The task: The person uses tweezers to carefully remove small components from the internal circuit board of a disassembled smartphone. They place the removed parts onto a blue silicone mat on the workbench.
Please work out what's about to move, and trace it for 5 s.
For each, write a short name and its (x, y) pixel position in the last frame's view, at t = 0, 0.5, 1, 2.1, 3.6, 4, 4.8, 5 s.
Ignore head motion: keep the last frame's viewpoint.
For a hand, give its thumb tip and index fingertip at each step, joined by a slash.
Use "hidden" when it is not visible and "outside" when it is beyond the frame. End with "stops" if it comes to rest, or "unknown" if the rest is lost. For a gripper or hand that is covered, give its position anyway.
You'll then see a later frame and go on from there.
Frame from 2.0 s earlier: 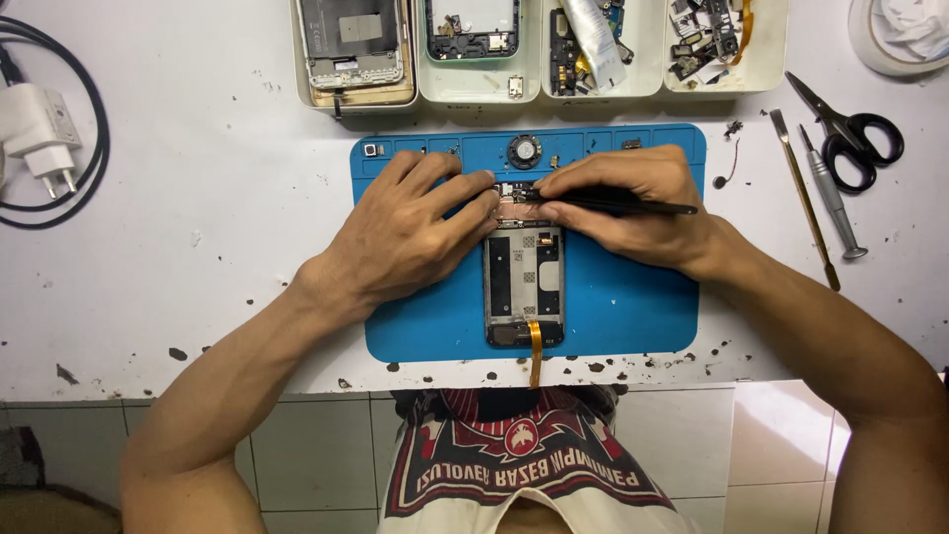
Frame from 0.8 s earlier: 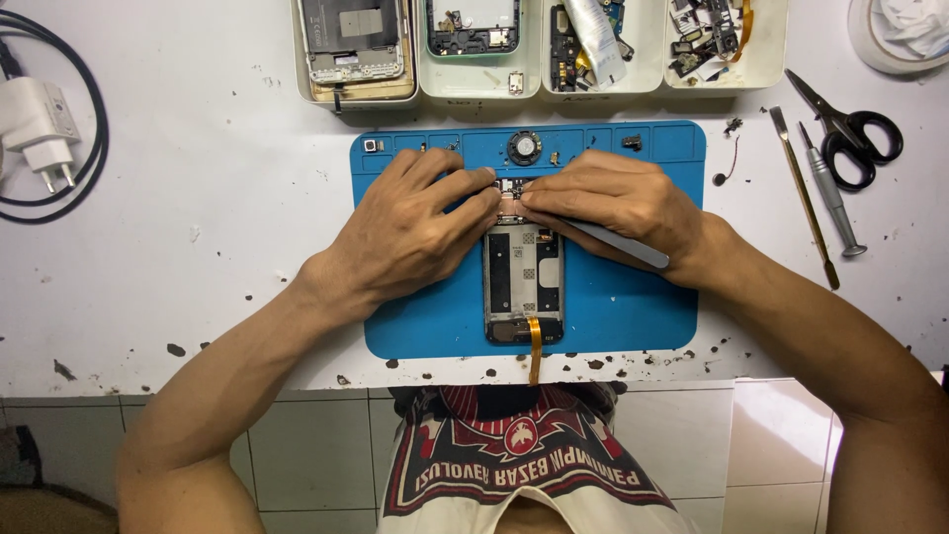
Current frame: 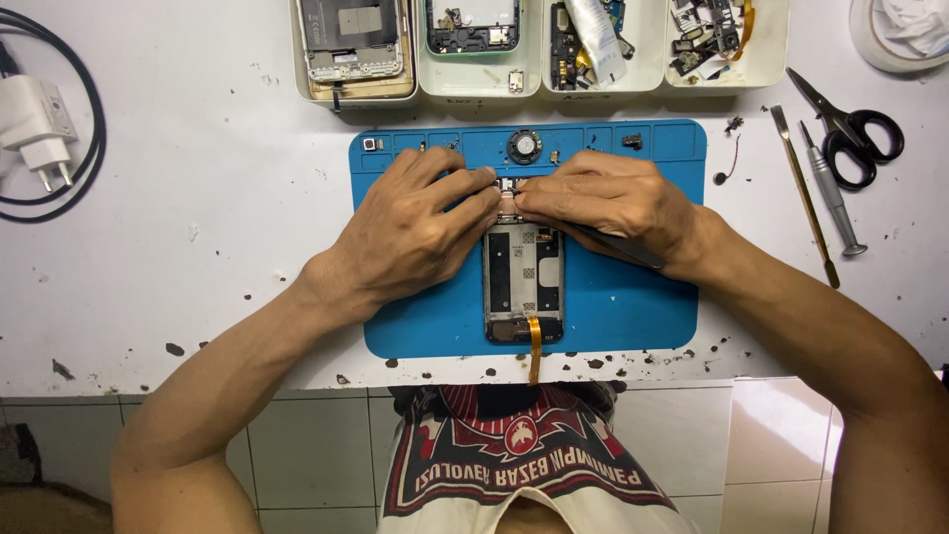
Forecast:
black ESD tweezers: (596, 234) (598, 229) (598, 230) (600, 230) (604, 215) (613, 211) (592, 232) (592, 232)

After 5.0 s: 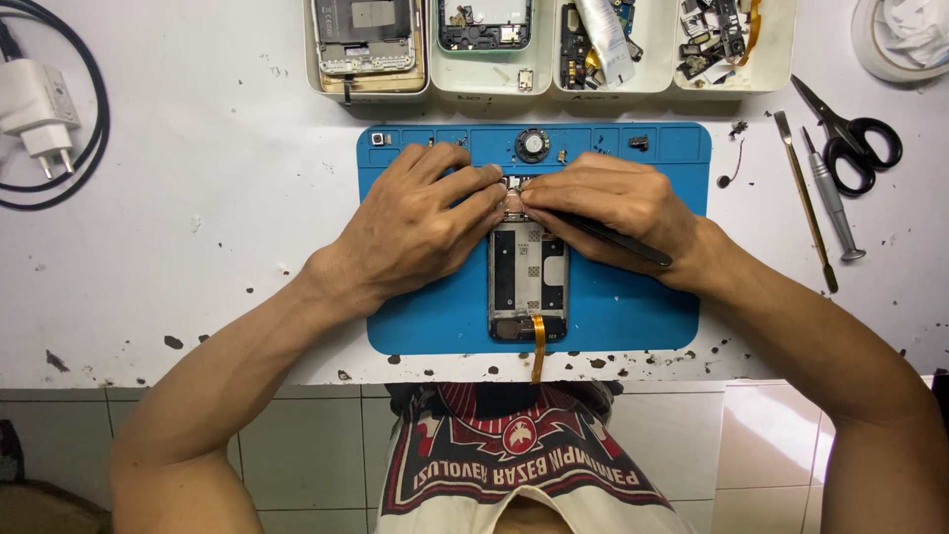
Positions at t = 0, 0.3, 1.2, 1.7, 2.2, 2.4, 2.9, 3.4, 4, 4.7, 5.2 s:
black ESD tweezers: (599, 230) (596, 237) (591, 250) (590, 250) (590, 251) (594, 249) (598, 243) (637, 174) (646, 156) (636, 166) (618, 189)
right hand: (533, 207)/(521, 202) (535, 205)/(520, 205) (530, 211)/(518, 209) (528, 213)/(517, 208) (529, 214)/(521, 209) (530, 213)/(520, 211) (532, 213)/(523, 208) (555, 177)/(565, 174) (566, 188)/(578, 184) (560, 188)/(556, 170) (543, 203)/(537, 177)

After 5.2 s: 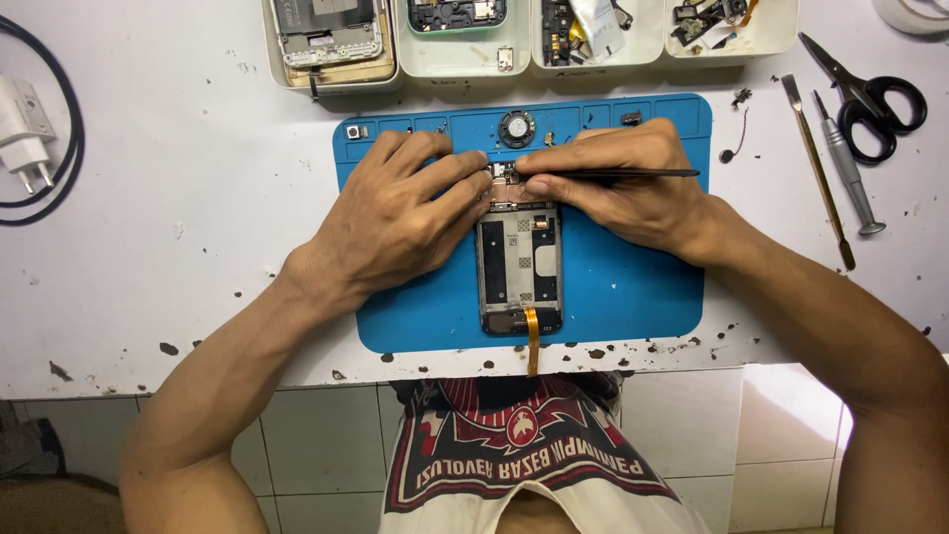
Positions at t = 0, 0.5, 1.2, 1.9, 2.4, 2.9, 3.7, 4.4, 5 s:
black ESD tweezers: (608, 172) (608, 170) (604, 172) (600, 143) (603, 153) (600, 156) (599, 162) (605, 154) (602, 149)
right hand: (529, 191)/(521, 164) (532, 187)/(523, 168) (530, 188)/(520, 162) (523, 167)/(520, 152) (528, 165)/(521, 150) (525, 170)/(518, 151) (524, 175)/(517, 156) (529, 170)/(521, 154) (531, 165)/(515, 151)

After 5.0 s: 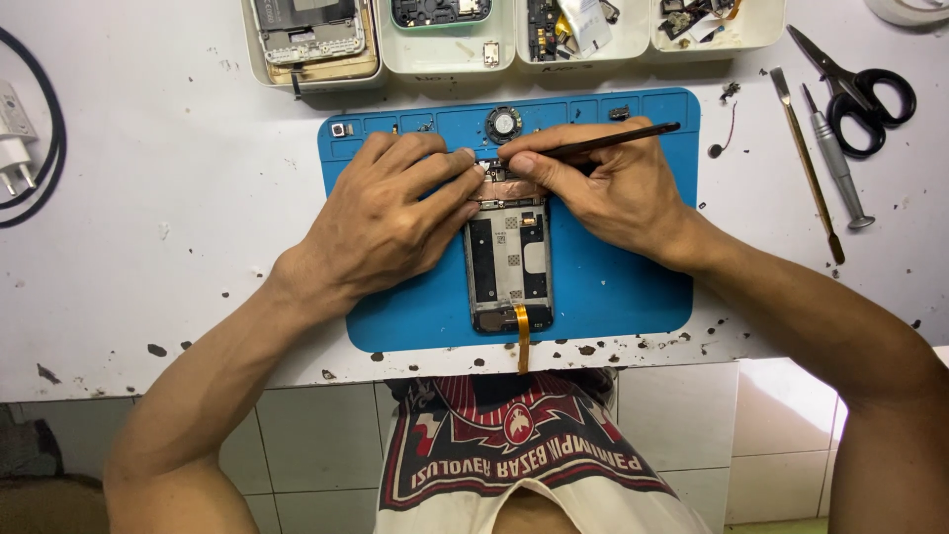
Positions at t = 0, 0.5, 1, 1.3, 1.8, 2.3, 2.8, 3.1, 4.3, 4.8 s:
black ESD tweezers: (590, 144) (630, 104) (633, 109) (631, 116) (605, 115) (584, 106) (579, 106) (582, 109) (577, 102) (582, 124)
left hand: (479, 196)/(476, 174) (473, 202)/(459, 178) (477, 220)/(437, 197) (440, 194)/(407, 215) (475, 215)/(450, 179) (475, 201)/(459, 181) (474, 192)/(457, 185) (475, 195)/(457, 185) (474, 193)/(458, 189) (474, 215)/(460, 184)
right hand: (519, 161)/(502, 147) (552, 121)/(537, 118) (552, 130)/(537, 123) (547, 139)/(534, 131) (522, 151)/(523, 127) (506, 144)/(518, 131) (501, 143)/(514, 134) (502, 147)/(514, 135) (503, 136)/(518, 133) (519, 145)/(513, 146)

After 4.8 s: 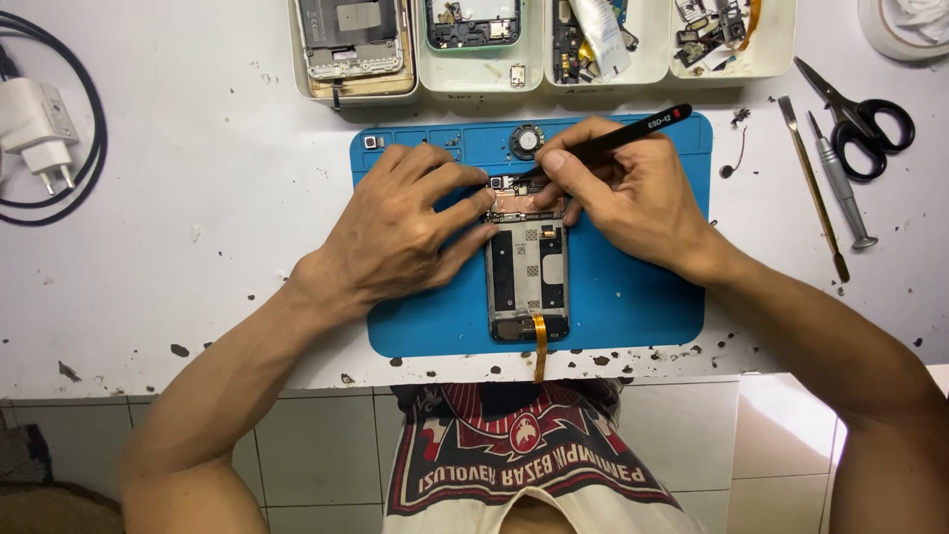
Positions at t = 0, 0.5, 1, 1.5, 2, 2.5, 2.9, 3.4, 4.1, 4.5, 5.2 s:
black ESD tweezers: (605, 144) (600, 128) (632, 114) (668, 148) (683, 127) (673, 132) (666, 133) (668, 136) (667, 139) stops
left hand: (497, 227)/(486, 197) (500, 229)/(488, 197) (489, 218)/(480, 191) (478, 190)/(459, 187) (475, 197)/(444, 210) (495, 229)/(474, 218) (493, 228)/(476, 221) (483, 235)/(464, 239) (463, 247)/(462, 257) (476, 252)/(462, 259) (489, 282)/(491, 272)
right hand: (545, 162)/(538, 162) (547, 140)/(536, 143) (575, 131)/(566, 142) (619, 195)/(632, 191) (629, 146)/(627, 152) (621, 156)/(620, 163) (621, 152)/(616, 162) (622, 155)/(618, 165) (622, 158)/(616, 169) (624, 159)/(617, 166) (625, 171)/(621, 177)

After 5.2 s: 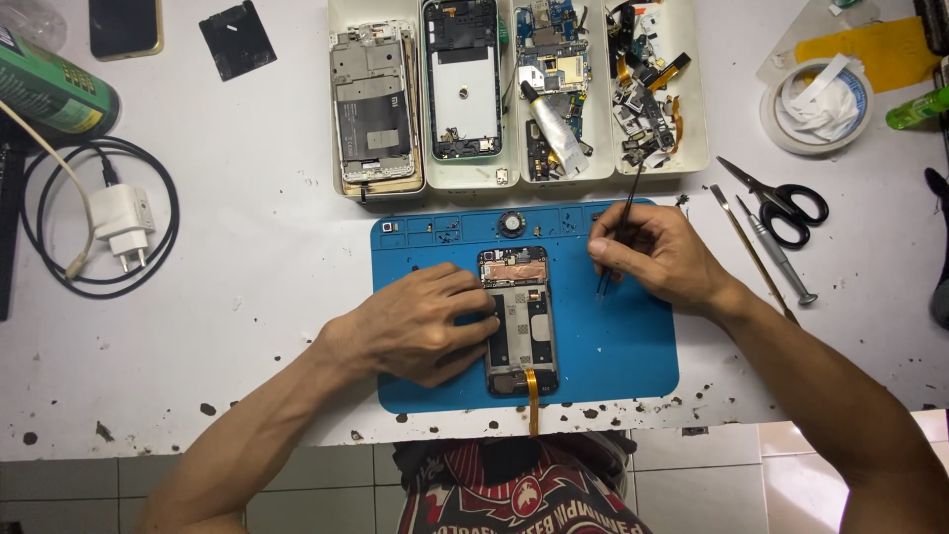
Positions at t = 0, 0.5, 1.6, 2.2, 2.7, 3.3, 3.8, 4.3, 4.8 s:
black ESD tweezers: (621, 224) (621, 225) (628, 210) (633, 201) (647, 210) (590, 228) (583, 229) stops
left hand: (485, 341)/(486, 332) (490, 340)/(485, 330) (468, 302)/(450, 308) (469, 311)/(452, 319) (467, 320)/(454, 322) (467, 313)/(459, 316) (470, 304)/(449, 310) (465, 306)/(452, 310) (466, 305)/(457, 306)
right hand: (592, 246)/(590, 251) (590, 245)/(591, 248) (602, 221)/(591, 209) (611, 206)/(591, 198) (612, 212)/(598, 213) (555, 229)/(548, 224) (548, 232)/(546, 227) stops

